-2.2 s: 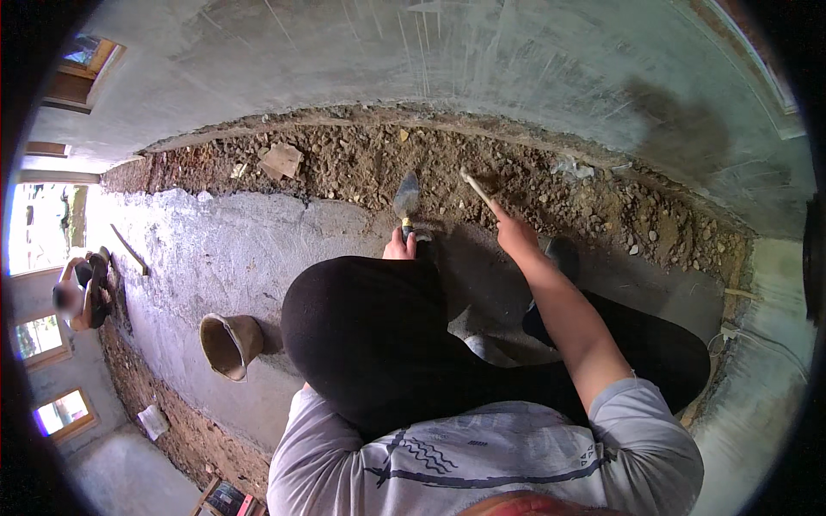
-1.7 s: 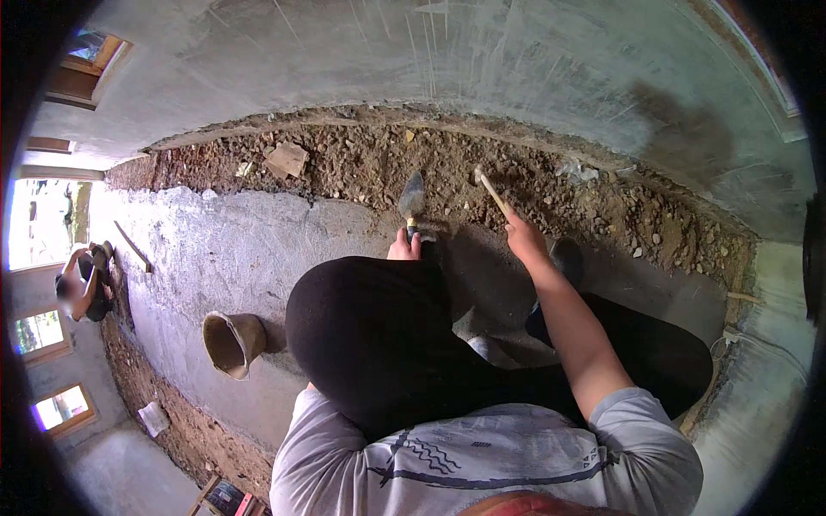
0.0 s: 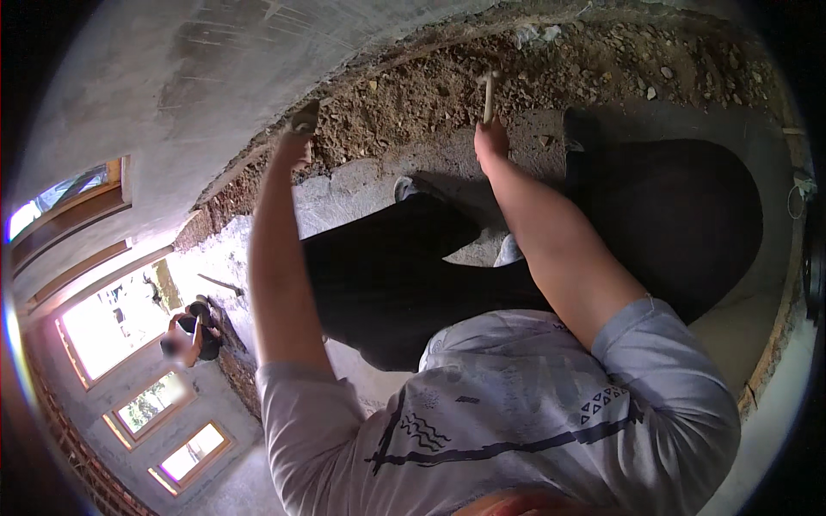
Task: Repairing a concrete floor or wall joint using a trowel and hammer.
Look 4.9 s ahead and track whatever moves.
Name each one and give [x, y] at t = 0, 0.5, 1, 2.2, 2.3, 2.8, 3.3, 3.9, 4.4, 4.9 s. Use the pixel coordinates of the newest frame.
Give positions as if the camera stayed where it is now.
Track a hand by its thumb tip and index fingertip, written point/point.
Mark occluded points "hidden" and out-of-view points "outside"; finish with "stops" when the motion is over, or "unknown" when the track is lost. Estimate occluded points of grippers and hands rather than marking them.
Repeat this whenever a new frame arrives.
pointed metal trowel with yellow-black handle: [301, 126] [445, 121] [392, 117] [371, 155] [369, 148] [360, 136] [355, 140] [343, 146] stops
hammer with pale wooden handle: [489, 101] [530, 115] [501, 103] [495, 103] [483, 88] [480, 98] [490, 95] [451, 100] [463, 103] [473, 115]
left hand: [311, 153]/[307, 138] [459, 148]/[442, 135] [412, 134]/[403, 123] [362, 166]/[360, 165] [361, 165]/[359, 167] [356, 140]/[349, 152] [353, 143]/[345, 153] [338, 149]/[336, 155] [341, 147]/[335, 151] [349, 138]/[335, 151]
right hand: [480, 121]/[488, 118] [520, 138]/[531, 136] [492, 129]/[506, 121] [507, 116]/[516, 111] [503, 112]/[514, 110] [499, 116]/[510, 113] [509, 119]/[521, 115] [472, 121]/[483, 116] [484, 122]/[494, 116] [492, 131]/[501, 124]

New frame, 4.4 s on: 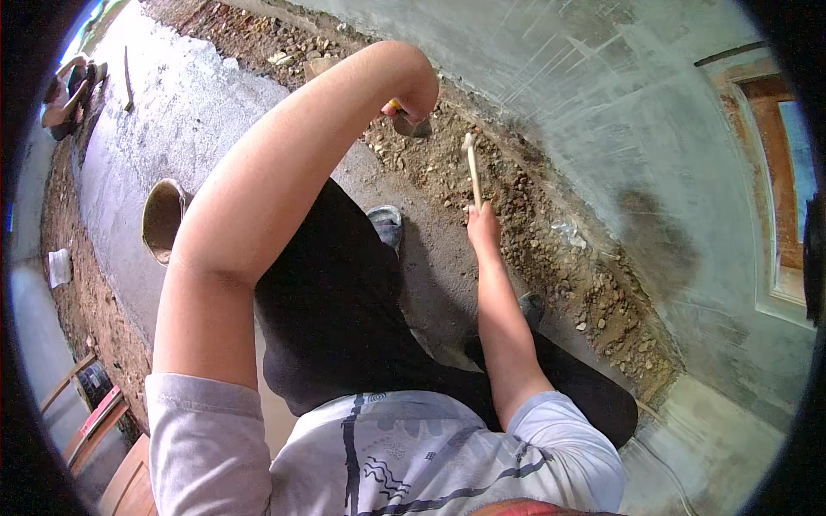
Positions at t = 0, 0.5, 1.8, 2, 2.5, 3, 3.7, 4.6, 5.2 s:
pointed metal trowel with yellow-black handle: [404, 120] [404, 120] [414, 123] [420, 123] [422, 125] [416, 126] stops
hammer with pale wooden handle: [474, 173] [466, 187] [484, 178] [495, 172] [483, 182] [481, 187] [463, 223] stops
left hand: [396, 116]/[388, 116] [410, 118]/[388, 116] [412, 123]/[394, 117] [425, 121]/[403, 116] [424, 122]/[403, 116] [423, 128]/[401, 116] stops
right hand: [470, 205]/[481, 208] [465, 215]/[474, 215] [488, 212]/[494, 216] [489, 210]/[495, 210] [481, 223]/[488, 224] [477, 224]/[486, 228] [466, 252]/[475, 257] stops

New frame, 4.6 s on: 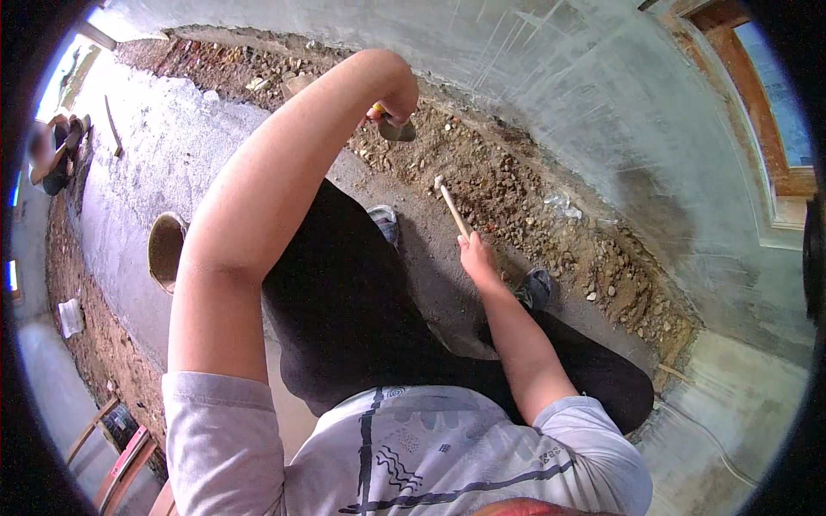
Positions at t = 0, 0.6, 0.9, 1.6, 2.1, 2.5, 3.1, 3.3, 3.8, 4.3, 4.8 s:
pointed metal trowel with yellow-black handle: [391, 125] [390, 125] [388, 126] [387, 123] [385, 123] [368, 123] [351, 121] [395, 175] [380, 144] [423, 177] [384, 142]
hammer with pale wooden handle: [453, 209] [455, 208] [454, 207] [462, 197] [543, 222] [596, 251] [530, 251] [531, 267] [531, 270] [523, 266] [538, 275]
left hand: [396, 124]/[375, 119] [394, 124]/[374, 119] [388, 119]/[373, 122] [385, 120]/[367, 121] [372, 124]/[354, 125] [347, 140]/[342, 129] [360, 140]/[346, 133] [411, 207]/[392, 188] [386, 174]/[372, 159] [416, 209]/[410, 191] [390, 173]/[379, 161]
right hand: [460, 238]/[471, 242] [461, 237]/[472, 243] [460, 235]/[472, 240] [465, 227]/[475, 233] [560, 240]/[561, 239] [605, 265]/[606, 261] [522, 275]/[530, 266] [523, 293]/[532, 286] [522, 294]/[529, 286] [513, 291]/[525, 283] [531, 299]/[535, 291]

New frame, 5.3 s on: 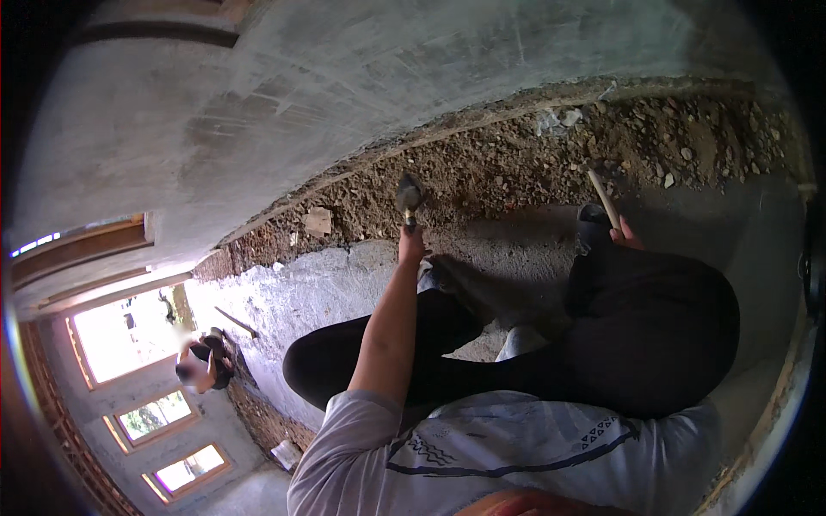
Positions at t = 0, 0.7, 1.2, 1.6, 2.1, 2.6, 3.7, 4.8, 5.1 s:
pointed metal trowel with yellow-black handle: [409, 208] [442, 199] [409, 206] [436, 204] [435, 199] [452, 206] [431, 200] [446, 193] [474, 191]
hammer with pale wooden handle: [604, 199] [486, 166] [453, 153] [480, 165] [500, 157] [493, 168] [479, 164] [514, 165] [543, 148]
left hand: [421, 224]/[417, 226] [456, 224]/[445, 221] [424, 243]/[411, 232] [445, 241]/[432, 225] [446, 237]/[433, 220] [461, 241]/[446, 222] [441, 242]/[430, 224] [455, 221]/[439, 214] [474, 213]/[463, 211]
right hand: [609, 232]/[622, 212] [518, 188]/[516, 171] [499, 179]/[482, 156] [528, 191]/[504, 171] [533, 182]/[511, 164] [539, 193]/[516, 177] [524, 187]/[497, 174] [544, 198]/[535, 173] [559, 189]/[560, 164]

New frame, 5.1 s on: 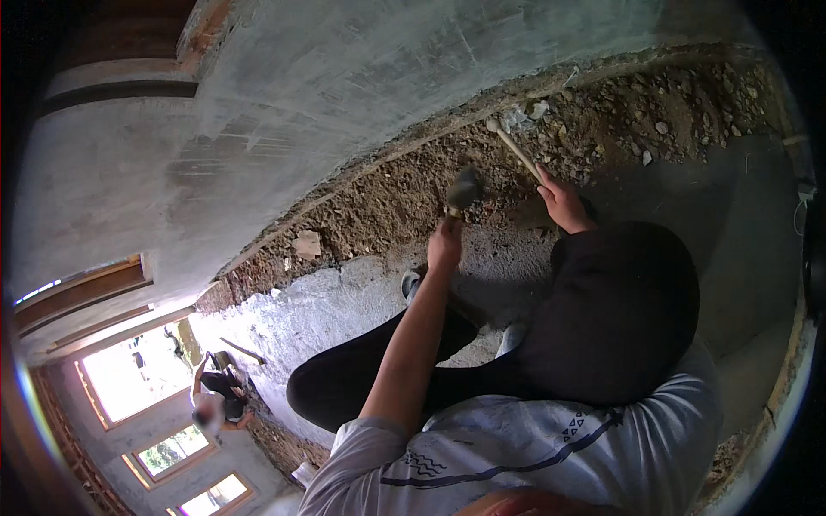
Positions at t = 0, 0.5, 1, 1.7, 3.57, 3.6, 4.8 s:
pointed metal trowel with yellow-black handle: [458, 201] [391, 185] [421, 215] [433, 212] [486, 215] [484, 219] [466, 209]
hammer with pale wooden handle: [518, 151] [471, 133] [479, 150] [478, 153] [554, 172] stops
left hand: [460, 222]/[450, 221] [415, 212]/[402, 196] [429, 249]/[417, 228] [444, 241]/[435, 229] [480, 245]/[468, 237] [478, 252]/[467, 245] [468, 230]/[458, 224]
right hand: [538, 188]/[536, 164] [496, 167]/[489, 143] [514, 186]/[507, 161] [517, 171]/[492, 155] [580, 198]/[583, 182] [579, 198]/[583, 183] [579, 197]/[576, 174]

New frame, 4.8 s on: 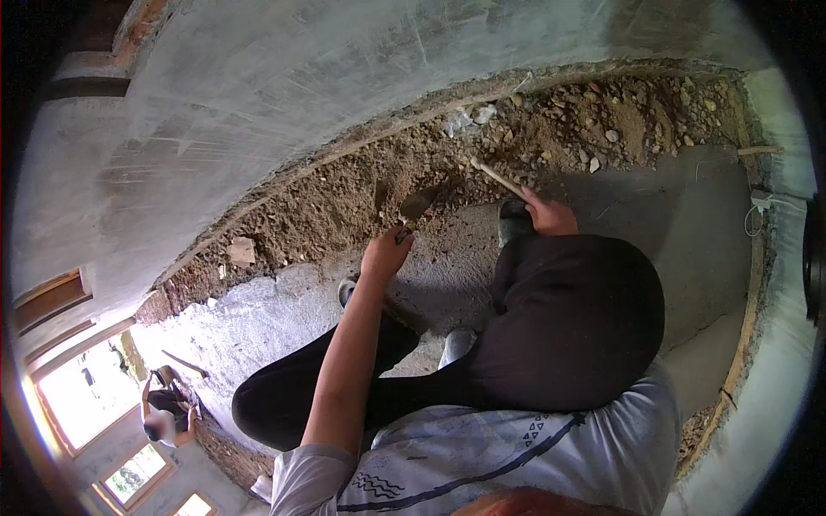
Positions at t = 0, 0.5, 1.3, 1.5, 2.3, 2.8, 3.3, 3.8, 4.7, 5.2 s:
hammer with pale wooden handle: [501, 179] [468, 181] [460, 182] [469, 186] [460, 185] [450, 162] [451, 159] [459, 165] [450, 163] [448, 165]
right hand: [528, 204]/[526, 182] [511, 212]/[496, 187] [509, 216]/[490, 191] [511, 209]/[493, 185] [502, 212]/[485, 190] [495, 202]/[477, 174] [488, 195]/[480, 167] [503, 193]/[485, 171] [489, 192]/[476, 171] [489, 194]/[471, 174]

